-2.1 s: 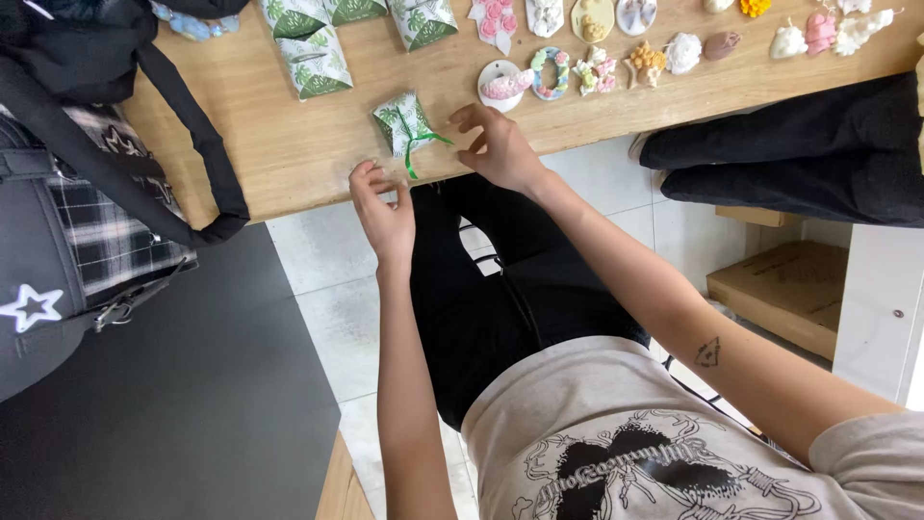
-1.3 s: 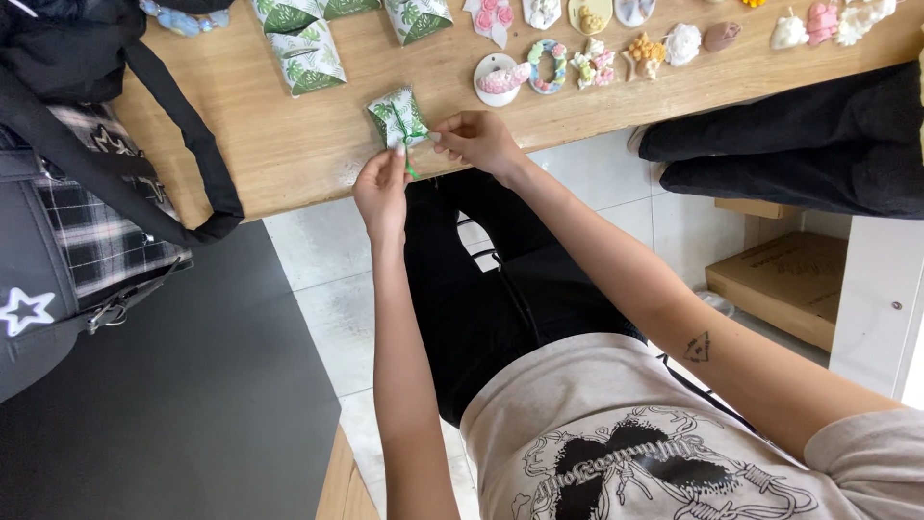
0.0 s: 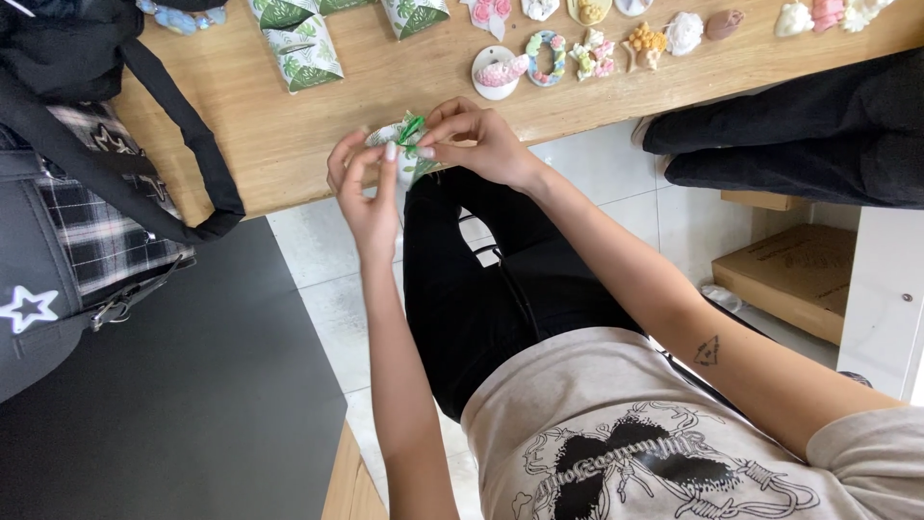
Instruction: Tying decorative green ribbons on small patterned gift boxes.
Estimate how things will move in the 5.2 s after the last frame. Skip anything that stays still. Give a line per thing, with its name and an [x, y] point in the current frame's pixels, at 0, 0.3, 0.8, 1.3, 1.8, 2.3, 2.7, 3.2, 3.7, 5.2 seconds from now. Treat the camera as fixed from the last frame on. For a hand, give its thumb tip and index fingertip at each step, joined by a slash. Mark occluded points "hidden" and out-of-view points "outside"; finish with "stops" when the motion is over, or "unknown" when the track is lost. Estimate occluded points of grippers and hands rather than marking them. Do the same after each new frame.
green leaf-patterned gift box: [404, 150] [414, 166] [501, 241] [447, 179] [399, 102] [400, 102] [403, 106] [422, 140] [394, 125] [398, 106]
green satin ribbon: [407, 134] [402, 149] [478, 205] [432, 159] [405, 116] [410, 124] [410, 125] [411, 125] [395, 124] [377, 135]
left hand: [393, 154]/[391, 154] [366, 168]/[382, 158] [449, 230]/[456, 225] [410, 166]/[413, 157] [396, 147]/[391, 145] [409, 151]/[407, 149] [395, 147]/[393, 146] [401, 146]/[399, 149] [379, 140]/[379, 140] [360, 166]/[362, 170]
right hand: [430, 157]/[423, 146] [438, 184]/[428, 169] [496, 242]/[488, 226] [448, 149]/[438, 142] [442, 123]/[436, 114] [440, 139]/[436, 128] [443, 131]/[439, 121] [443, 120]/[440, 116] [427, 124]/[421, 122] [431, 151]/[434, 150]

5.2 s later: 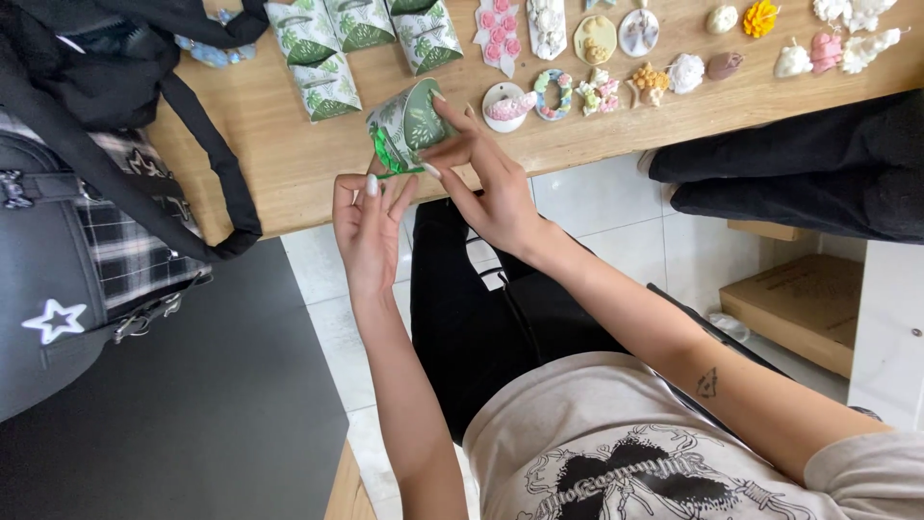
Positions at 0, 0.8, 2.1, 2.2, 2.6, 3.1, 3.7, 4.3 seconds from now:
green leaf-patterned gift box: [409, 127] [431, 181] [413, 160] [413, 157] [417, 157] [402, 143] [407, 143] [409, 140]
green satin ribbon: [388, 153] [438, 188] [422, 155] [420, 150] [423, 168] [412, 162] [420, 167] [424, 165]
left hand: [372, 182]/[373, 185] [405, 213]/[408, 223] [396, 174]/[401, 174] [393, 168]/[398, 164] [405, 183]/[402, 183] [410, 185]/[405, 178] [406, 185]/[406, 176] [413, 172]/[412, 167]
right hand: [438, 169]/[441, 168] [488, 170]/[479, 173] [459, 147]/[447, 152] [455, 143]/[446, 150] [447, 155]/[448, 154] [446, 170]/[434, 156] [442, 182]/[435, 171] [442, 172]/[437, 164]

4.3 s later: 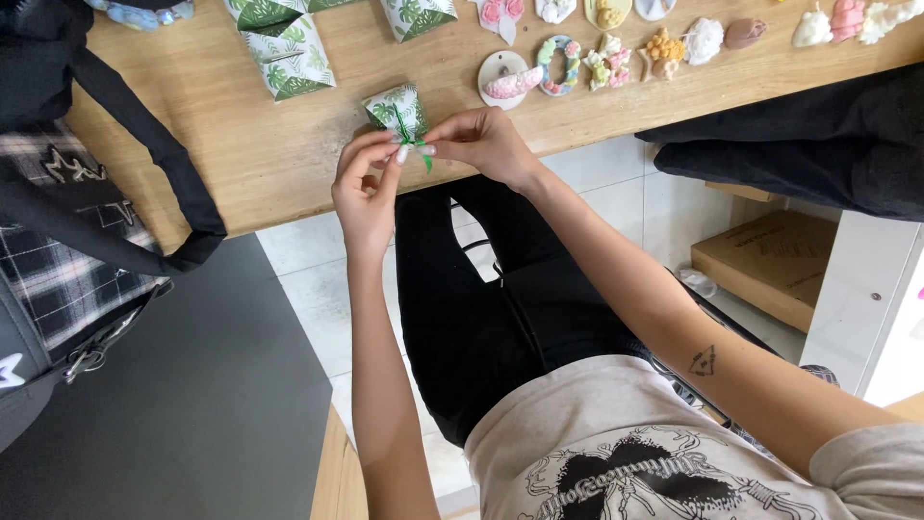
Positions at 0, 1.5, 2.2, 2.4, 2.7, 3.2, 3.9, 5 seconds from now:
left hand: [401, 153]/[400, 147] [400, 151]/[398, 139] [400, 152]/[395, 151] [404, 149]/[404, 141] [410, 152]/[410, 137] [418, 155]/[410, 144] stops
right hand: [433, 151]/[427, 142] [435, 131]/[429, 121] [439, 129]/[437, 116] [436, 127]/[434, 114] [443, 117]/[445, 107] [422, 144]/[424, 129] [437, 149]/[429, 139] [436, 157]/[439, 154]

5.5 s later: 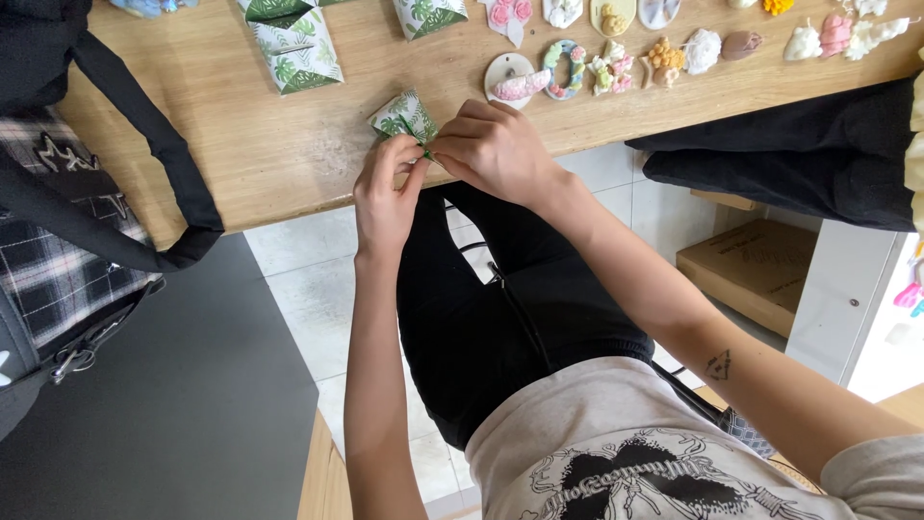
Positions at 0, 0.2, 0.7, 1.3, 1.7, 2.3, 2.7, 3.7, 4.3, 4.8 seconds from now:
left hand: [425, 159]/[411, 136] [426, 159]/[413, 135] [427, 159]/[409, 132] [425, 158]/[413, 136] [432, 160]/[423, 147] [426, 164]/[425, 147] [435, 159]/[427, 147] [418, 156]/[411, 145] [417, 159]/[404, 145] [416, 163]/[406, 151]
right hand: [442, 159]/[437, 148] [445, 161]/[442, 150] [441, 161]/[435, 144] [450, 135]/[446, 128] [451, 160]/[452, 154] [448, 152]/[450, 152] [452, 152]/[452, 146] [442, 134]/[438, 151] [435, 150]/[444, 146] [430, 149]/[432, 152]

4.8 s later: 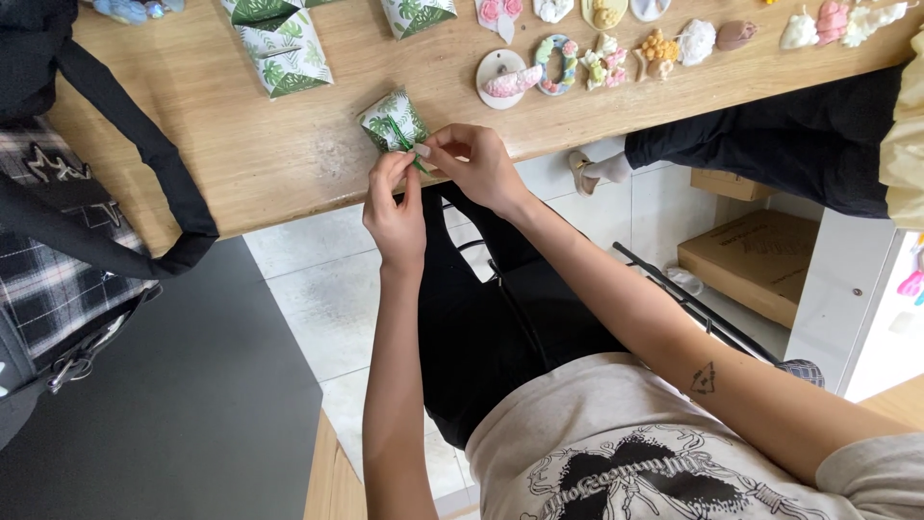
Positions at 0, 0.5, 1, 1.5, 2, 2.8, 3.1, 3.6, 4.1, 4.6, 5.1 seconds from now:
green leaf-patterned gift box: [393, 123] [394, 120] [392, 122] [390, 125] [391, 126] [386, 124] [380, 134] [447, 218] [582, 445] outside outside
green satin ribbon: [411, 150] [411, 152] [409, 148] [408, 150] [408, 150] [402, 147] [386, 150] [436, 200] [576, 423] [611, 479] [619, 489]
left hand: [411, 165]/[400, 153] [405, 166]/[385, 154] [413, 168]/[369, 149] [408, 166]/[363, 152] [407, 165]/[366, 150] [407, 165]/[351, 149] [393, 175]/[348, 162] [422, 227]/[413, 214] outside [574, 499]/[564, 517] [578, 483]/[529, 503]
right hand: [425, 151]/[427, 153] [427, 151]/[422, 151] [427, 151]/[423, 149] [425, 153]/[425, 152] [424, 157]/[425, 148] [433, 155]/[405, 122] [415, 169]/[371, 140] [439, 254]/[430, 181] [566, 503]/[569, 385] [644, 500]/[610, 467] [653, 508]/[614, 479]

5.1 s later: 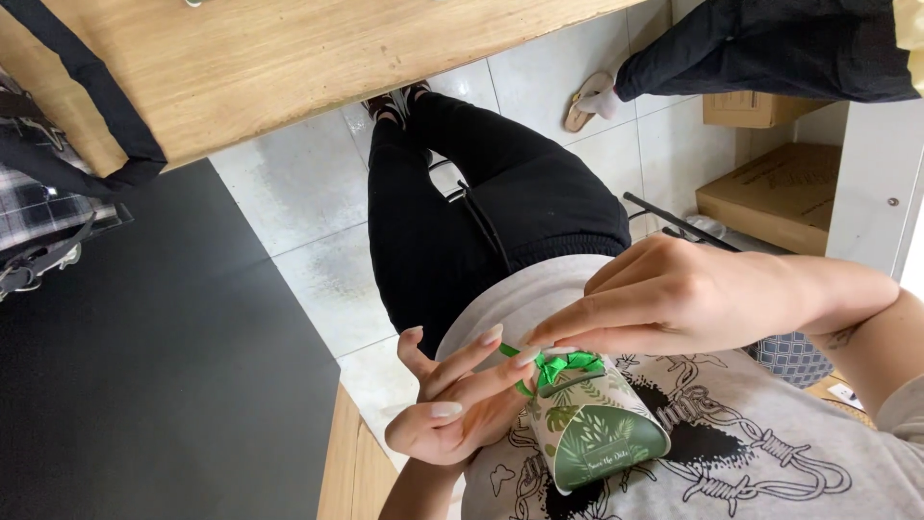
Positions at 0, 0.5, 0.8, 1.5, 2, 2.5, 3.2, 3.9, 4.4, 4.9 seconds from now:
green leaf-patterned gift box: [595, 423] [588, 422] [585, 418] [589, 415] [593, 419] [581, 392] [431, 163] [421, 164] [394, 165] [421, 186]
green satin ribbon: [559, 364] [555, 362] [556, 363] [566, 356] [572, 362] [562, 345] [477, 160] [409, 101] [390, 83] [404, 97]
left hand: [531, 381]/[466, 394] [534, 380]/[457, 395] [526, 386]/[461, 390] [501, 429]/[488, 430] [565, 440]/[424, 403] [579, 482]/[531, 300] [490, 207]/[366, 193] [463, 201]/[358, 130] [441, 196]/[317, 115] [443, 223]/[361, 122]
right hand: [584, 365]/[537, 337] [570, 352]/[539, 341] [580, 339]/[547, 342] [595, 337]/[589, 329] [600, 336]/[601, 335] [596, 320]/[564, 292] [474, 211]/[435, 73] [450, 95]/[404, 89] [464, 107]/[449, 65] [467, 98]/[451, 72]

